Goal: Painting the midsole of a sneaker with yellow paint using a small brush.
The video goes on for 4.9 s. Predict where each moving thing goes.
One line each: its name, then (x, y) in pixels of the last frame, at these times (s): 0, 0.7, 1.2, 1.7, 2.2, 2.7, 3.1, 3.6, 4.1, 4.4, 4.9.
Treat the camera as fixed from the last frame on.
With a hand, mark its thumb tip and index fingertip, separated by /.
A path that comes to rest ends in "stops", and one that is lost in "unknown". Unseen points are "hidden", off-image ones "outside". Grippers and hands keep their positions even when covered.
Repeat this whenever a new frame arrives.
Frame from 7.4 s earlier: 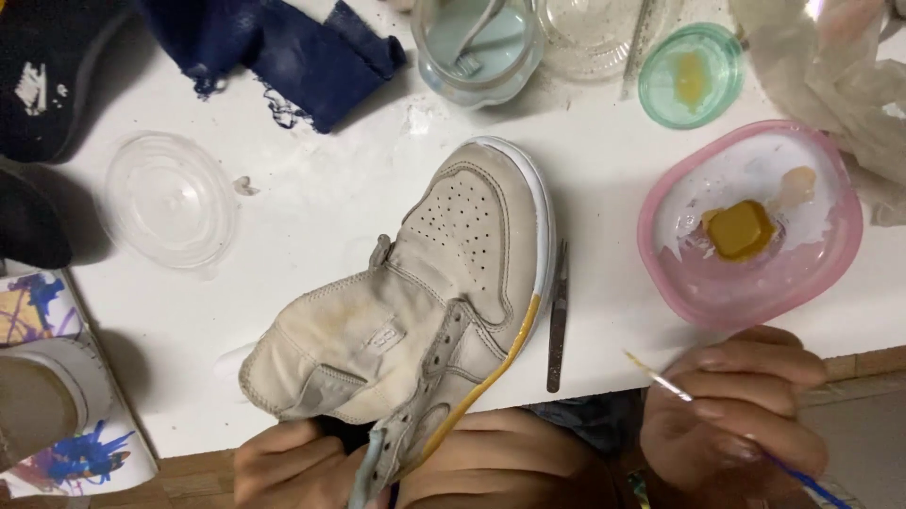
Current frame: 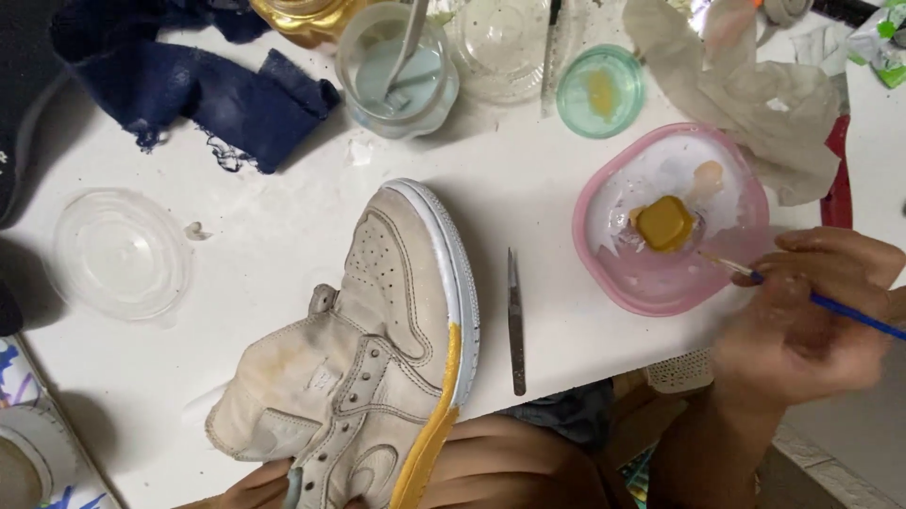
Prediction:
beige sneaker with partly yellow midsole: hidden (383, 358) (396, 352) stops
small blue-handled paintbrush: (821, 301) (816, 305) (644, 330) (627, 300) (625, 319) (627, 323) (638, 345) (633, 341) (640, 352) (613, 403) (618, 413)
right hand: (802, 268)/(782, 272) (756, 257)/(762, 265) (576, 367)/(559, 349) (544, 331)/(534, 329) (545, 345)/(534, 335) (549, 352)/(534, 340) (550, 362)/(536, 359) (560, 357)/(543, 351) (559, 355)/(544, 345) (553, 378)/(548, 363) (547, 403)/(545, 376)

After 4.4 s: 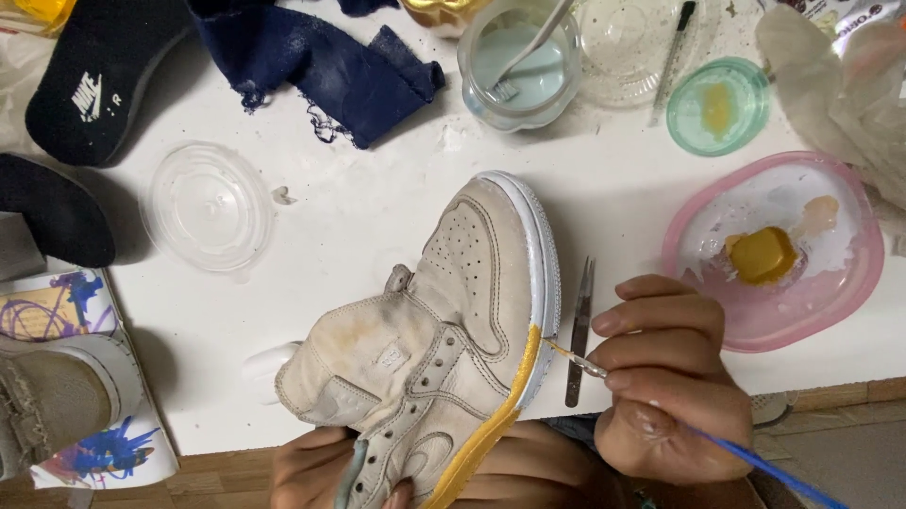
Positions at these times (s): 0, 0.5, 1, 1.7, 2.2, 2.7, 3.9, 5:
small blue-handled paintbrush: (701, 434) (703, 445) (672, 467) (828, 489) outside (796, 475) (667, 464) (606, 473)
right hand: (636, 398)/(624, 380) (625, 423)/(619, 393) (615, 441)/(618, 413) (779, 473)/(755, 428) (822, 270)/(819, 274) (775, 453)/(735, 411) (585, 453)/(588, 428) (571, 462)/(594, 462)

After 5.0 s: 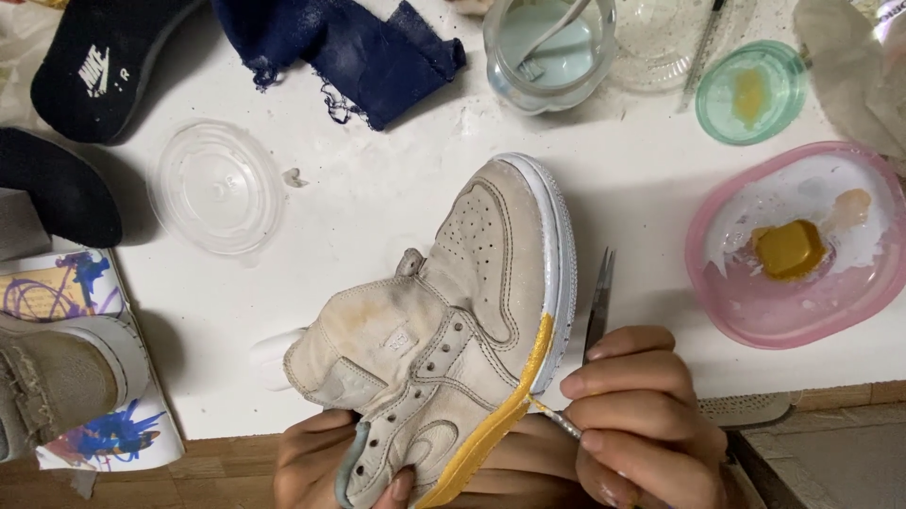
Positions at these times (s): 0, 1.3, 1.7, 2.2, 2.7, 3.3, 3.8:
small blue-handled paintbrush: (623, 468) (614, 477) (628, 468) (592, 481) (559, 481) (559, 495) (563, 491)
left hand: (406, 461)/(385, 469) (406, 463)/(394, 454) (405, 465)/(393, 460) (406, 467)/(395, 460) (407, 469)/(398, 459) (406, 473)/(397, 460) (404, 481)/(394, 482)
right hand: (586, 456)/(611, 456) (585, 462)/(599, 456) (586, 467)/(605, 453) (555, 473)/(573, 468) (541, 476)/(558, 475) (537, 477)/(561, 489) (553, 502)/(565, 502)

